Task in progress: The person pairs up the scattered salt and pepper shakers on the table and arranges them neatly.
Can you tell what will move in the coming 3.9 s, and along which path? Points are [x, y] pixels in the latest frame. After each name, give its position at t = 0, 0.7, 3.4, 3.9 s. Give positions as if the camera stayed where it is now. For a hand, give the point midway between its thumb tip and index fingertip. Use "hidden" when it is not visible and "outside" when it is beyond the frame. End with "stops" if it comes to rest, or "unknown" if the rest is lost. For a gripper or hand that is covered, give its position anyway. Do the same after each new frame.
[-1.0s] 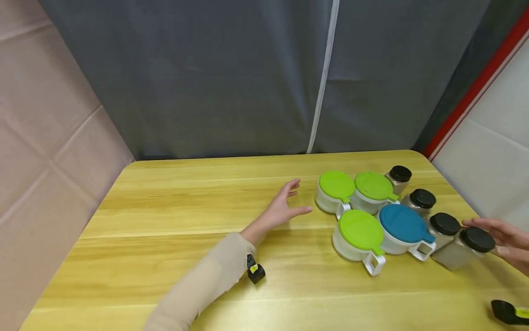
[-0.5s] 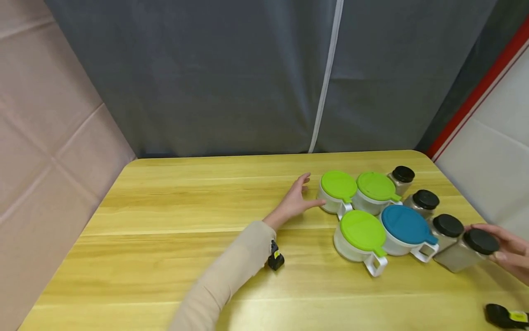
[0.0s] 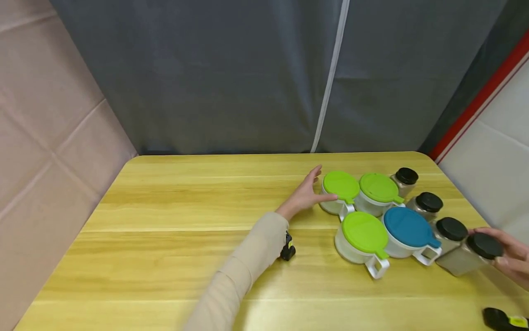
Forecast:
green-lidded seasoning pot: [340, 192] [341, 192] [253, 214] [223, 200]
left hand: [330, 181] [339, 185] [250, 209] [219, 194]

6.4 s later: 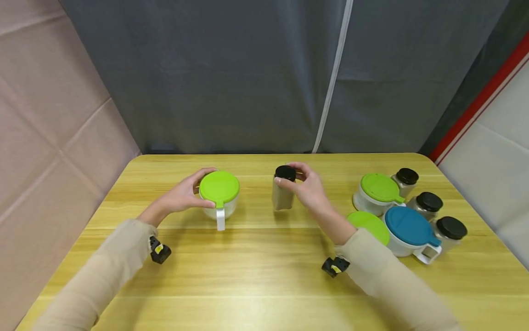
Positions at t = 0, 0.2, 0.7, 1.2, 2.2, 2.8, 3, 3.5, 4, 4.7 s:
green-lidded seasoning pot: [220, 194] [223, 195] [229, 193] [232, 190] [234, 187] stops
black-capped glass shaker: [283, 188] [280, 191] [276, 190] [269, 188] [261, 183] stops
left hand: [215, 187] [219, 187] [225, 186] [228, 183] [229, 180] [229, 176] unknown
right hand: [282, 173] [278, 176] [273, 176] [266, 173] [257, 170] [257, 169] [257, 169] [257, 170] [258, 168] [273, 155]

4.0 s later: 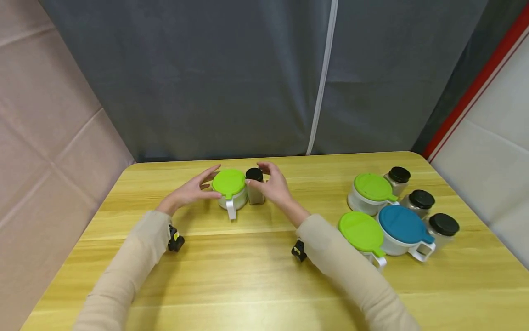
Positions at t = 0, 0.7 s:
right hand: [251, 172] [265, 158]

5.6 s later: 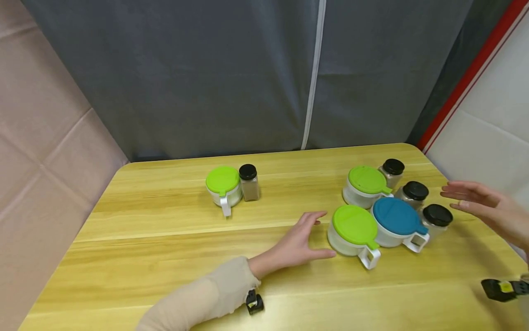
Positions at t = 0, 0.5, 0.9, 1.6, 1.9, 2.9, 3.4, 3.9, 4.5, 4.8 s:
green-lidded seasoning pot: [353, 232] [353, 232] [353, 232] [354, 231] [355, 231] [351, 238] [340, 247] [326, 250] [309, 251] [300, 250]
black-capped glass shaker: [432, 223] [432, 223] [432, 223] [431, 222] [432, 222] [433, 223] [440, 222] [451, 220] [468, 220] [466, 218]
left hand: [331, 233] [343, 230] [348, 230] [355, 225] [356, 226] [353, 234] [341, 242] [327, 246] [310, 246] [301, 246]
right hand: [453, 194] [448, 207] [444, 213] [441, 215] [440, 214] [436, 215] [448, 209] [466, 205] [480, 203] [481, 204]

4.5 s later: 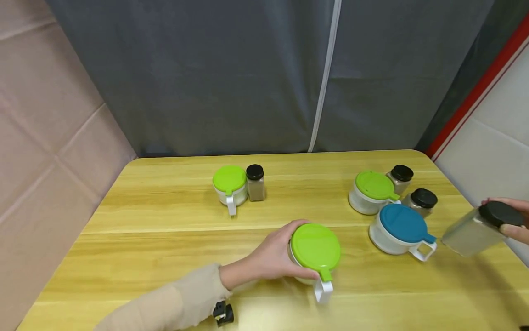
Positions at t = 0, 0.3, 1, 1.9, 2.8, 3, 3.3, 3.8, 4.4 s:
green-lidded seasoning pot: [314, 254] [305, 252] [287, 251] [274, 238] [279, 223] [282, 221] [286, 217] [289, 211] [291, 206]
black-capped glass shaker: [480, 229] [480, 228] [448, 223] [367, 224] [324, 223] [323, 220] [323, 214] [323, 209] [321, 205]
left hand: [315, 249] [306, 248] [287, 247] [271, 234] [278, 218] [280, 216] [285, 212] [288, 206] [290, 199]
right hand: [490, 213] [492, 214] [462, 206] [374, 212] [328, 211] [327, 208] [326, 203] [325, 198] [323, 193]

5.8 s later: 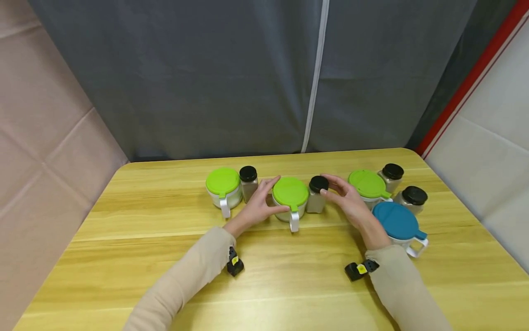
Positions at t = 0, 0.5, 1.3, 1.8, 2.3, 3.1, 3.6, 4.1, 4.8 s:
green-lidded seasoning pot: [290, 199] [292, 194] [293, 187] stops
black-capped glass shaker: [317, 195] [318, 189] [318, 184] stops
left hand: [284, 192] [284, 186] [284, 180] [284, 179] [281, 178] [284, 194] [301, 215] [317, 231] [336, 248]
right hand: [324, 183] [324, 177] [324, 172] [325, 172] [330, 174] [339, 182] [346, 193] [358, 204] [396, 201]

